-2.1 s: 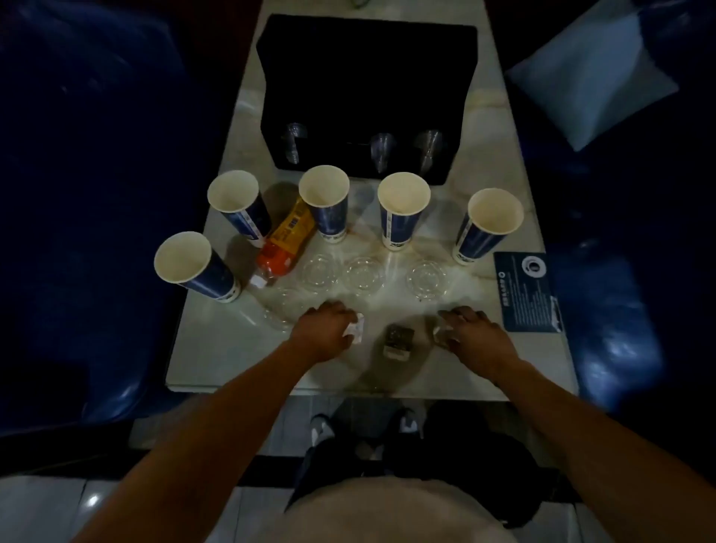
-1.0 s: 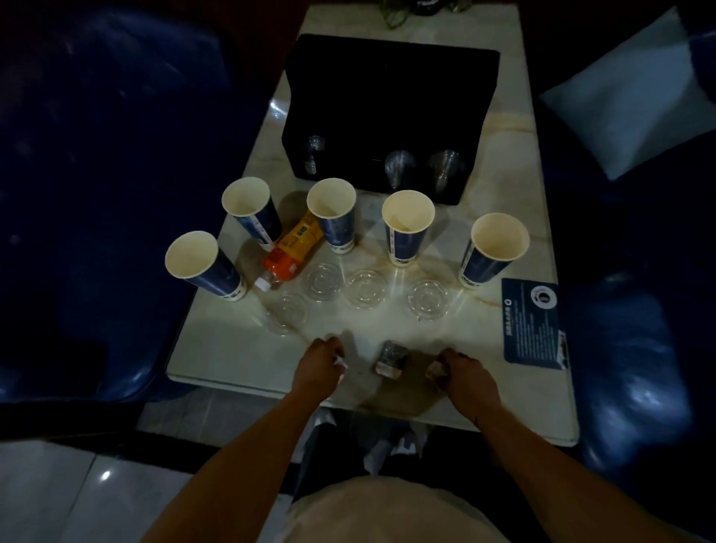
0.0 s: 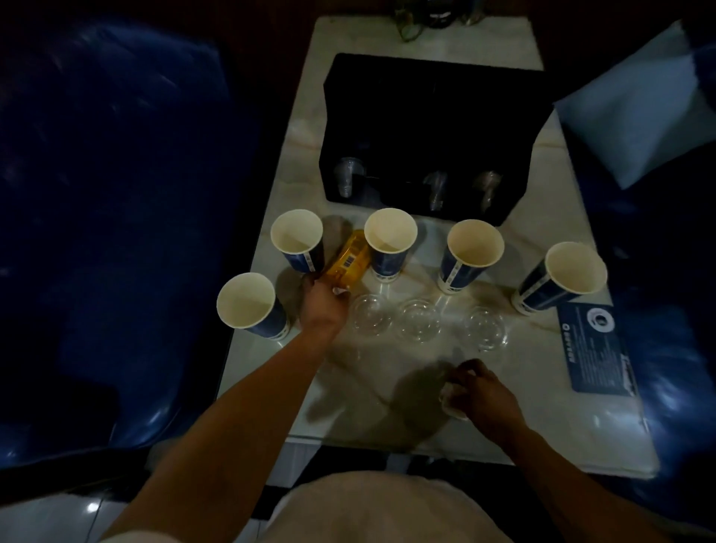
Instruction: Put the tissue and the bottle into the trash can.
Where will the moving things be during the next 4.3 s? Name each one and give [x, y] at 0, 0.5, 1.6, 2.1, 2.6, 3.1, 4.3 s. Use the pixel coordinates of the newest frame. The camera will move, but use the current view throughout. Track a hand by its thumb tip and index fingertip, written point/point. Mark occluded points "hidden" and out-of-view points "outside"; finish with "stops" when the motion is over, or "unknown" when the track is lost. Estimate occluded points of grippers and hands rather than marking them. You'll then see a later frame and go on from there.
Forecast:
orange drink bottle: [347, 264] [344, 262] [393, 362] [584, 471] outside outside [539, 520]
folded white tissue: [339, 291] [350, 295] [400, 400] [559, 511] outside outside [543, 531]
crumpled white tissue: [450, 395] [449, 394] [510, 429] outside outside outside hidden
small dark packet: [456, 405] [455, 405] [526, 427] outside outside outside hidden
left hand: [344, 293]/[340, 287] [352, 298]/[331, 280] [406, 394]/[387, 369] [560, 504]/[562, 478] outside outside/[564, 542] [539, 528]/[525, 503]
right hand: [451, 400]/[447, 378] [451, 397]/[450, 380] [508, 439]/[519, 424] outside outside outside outside

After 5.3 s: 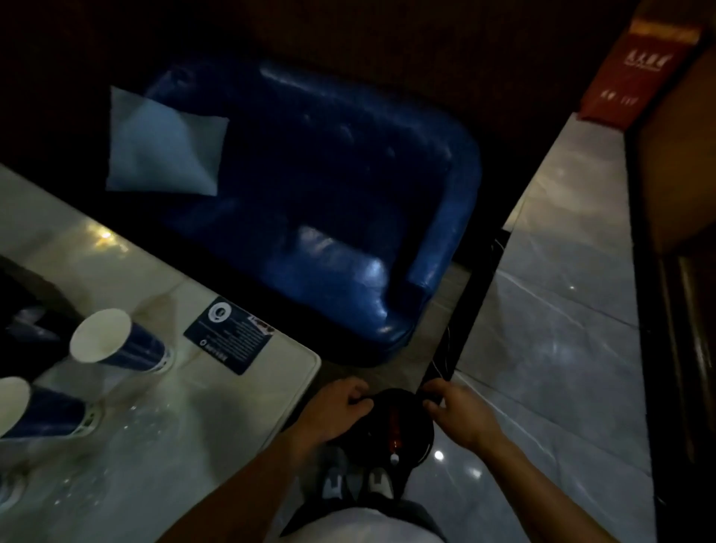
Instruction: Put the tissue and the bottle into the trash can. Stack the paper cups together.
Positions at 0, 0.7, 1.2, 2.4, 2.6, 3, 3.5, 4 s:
left hand: [370, 405]/[365, 390] [256, 487]/[255, 477] outside outside outside outside outside outside
right hand: [425, 399]/[420, 387] [340, 419]/[329, 403] [217, 494]/[208, 476] outside outside outside outside outside

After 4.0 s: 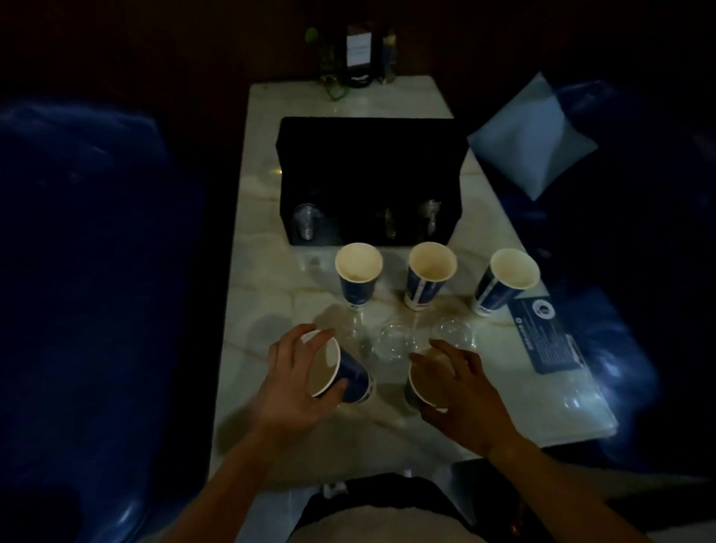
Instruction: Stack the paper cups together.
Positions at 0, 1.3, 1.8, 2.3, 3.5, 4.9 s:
blue paper cup: [333, 368] [433, 382] [429, 381] [428, 381] hidden hidden
blue paper cup: [428, 383] [446, 387] [437, 386] [436, 386] [441, 385] [434, 381]
blue paper cup: [358, 272] [358, 272] [358, 272] [366, 274] [446, 374] [432, 377]
left hand: [343, 385]/[328, 328] [466, 405]/[458, 351] [401, 308]/[396, 281] [372, 292]/[382, 253] [461, 403]/[469, 354] [451, 288]/[461, 248]
right hand: [418, 409]/[414, 350] [429, 408]/[445, 343] [426, 419]/[438, 347] [423, 415]/[439, 344] [428, 409]/[433, 356] [502, 294]/[503, 245]

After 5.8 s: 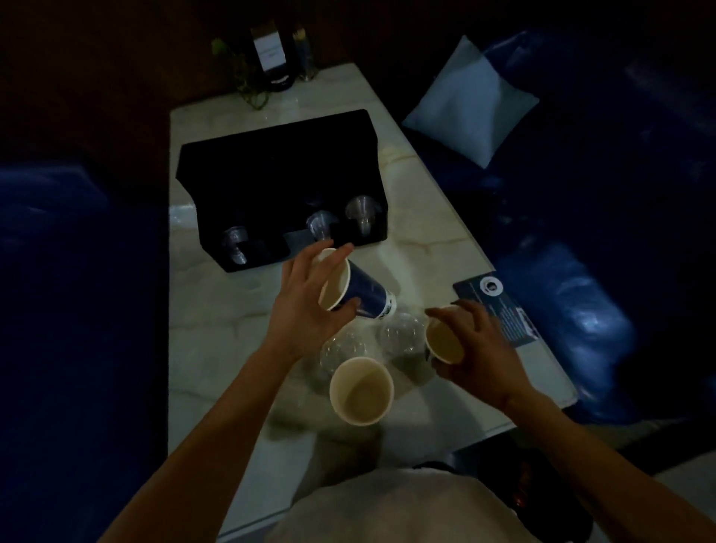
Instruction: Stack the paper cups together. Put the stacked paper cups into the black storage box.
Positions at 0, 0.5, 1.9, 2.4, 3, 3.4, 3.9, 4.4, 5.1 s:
blue paper cup: [361, 395] [361, 395] hidden hidden hidden hidden [355, 358] [299, 322] [226, 260]
blue paper cup: [352, 288] [322, 343] [363, 395] [361, 395] hidden hidden hidden hidden hidden
blue paper cup: [446, 338] [426, 376] [425, 373] [391, 347] [356, 390] [358, 395] [382, 317] [353, 299] [267, 277]
left hand: [356, 305]/[345, 247] [325, 362]/[319, 291] [392, 435]/[359, 353] [393, 432]/[340, 348] [390, 427]/[340, 359] [387, 416]/[345, 361] [349, 384]/[328, 356] [262, 330]/[242, 325] [197, 242]/[173, 221]
right hand: [432, 369]/[431, 311] [412, 412]/[408, 351] [408, 403]/[413, 338] [375, 393]/[369, 302] [341, 422]/[332, 363] [343, 435]/[333, 371] [361, 334]/[365, 293] [330, 299]/[336, 275] [247, 247]/[248, 237]

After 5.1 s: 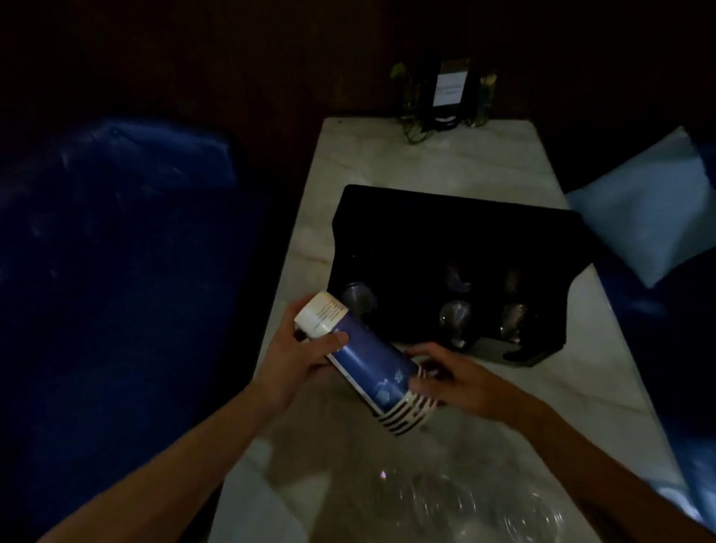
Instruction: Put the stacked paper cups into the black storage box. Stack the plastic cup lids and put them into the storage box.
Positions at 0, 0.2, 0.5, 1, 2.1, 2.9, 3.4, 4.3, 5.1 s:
blue paper cup: [365, 362] [351, 277] [340, 169] [355, 156] [368, 235] stops
blue paper cup: [414, 416] [386, 336] [374, 230] [368, 212] hidden hidden hidden hidden hidden
clear plastic cup lid: hidden hidden hidden hidden hidden hidden hidden [364, 536] [393, 502]
clear plastic cup lid: [443, 504] [443, 504] [443, 504] [443, 504] [443, 504] [443, 504] [443, 504] [492, 532] [530, 521]
left hand: [346, 335]/[324, 292] [335, 250]/[320, 204] [329, 147]/[312, 106] [359, 147]/[344, 93] [365, 240]/[375, 208] [351, 410]/[340, 381] outside/[350, 526] outside/[376, 509] [396, 538]/[390, 472]
right hand: [406, 374]/[403, 347] [403, 252]/[413, 224] [403, 223]/[419, 185] [408, 221]/[421, 188] [409, 224]/[420, 190] [431, 417]/[433, 391] outside/[428, 492] outside/[487, 502] outside/[526, 489]

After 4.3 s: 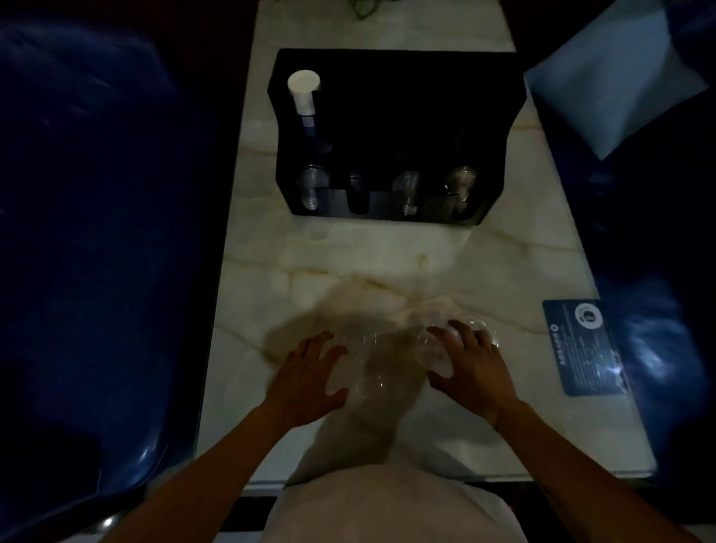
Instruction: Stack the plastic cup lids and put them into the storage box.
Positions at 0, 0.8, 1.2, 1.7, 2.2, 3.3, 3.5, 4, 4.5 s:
clear plastic cup lid: [332, 364] [357, 343] [357, 342] [355, 343] [365, 347] [408, 349] [409, 349] [407, 350] [364, 320]
clear plastic cup lid: [358, 343] [359, 340] [359, 341] [357, 343] [365, 347] [409, 348] [410, 349] [408, 349] [364, 319]
clear plastic cup lid: [437, 347] [470, 339] [472, 343] [446, 348] [408, 343] [407, 350] [409, 350] [407, 350] [365, 321]
clear plastic cup lid: [475, 338] [476, 336] [474, 341] [446, 348] [408, 344] [406, 351] [408, 351] [406, 351] [365, 321]
left hand: [348, 391]/[343, 347] [361, 367]/[354, 323] [362, 364]/[356, 327] [362, 368]/[349, 330] [372, 372]/[360, 331] [407, 388]/[409, 341] [407, 386]/[409, 345] [403, 376]/[404, 345] [357, 344]/[358, 309]
right hand: [427, 377]/[433, 327] [453, 362]/[467, 317] [458, 373]/[472, 324] [433, 380]/[444, 333] [404, 379]/[418, 321] [434, 387]/[460, 334] [434, 387]/[460, 332] [434, 388]/[460, 330] [386, 340]/[400, 291]

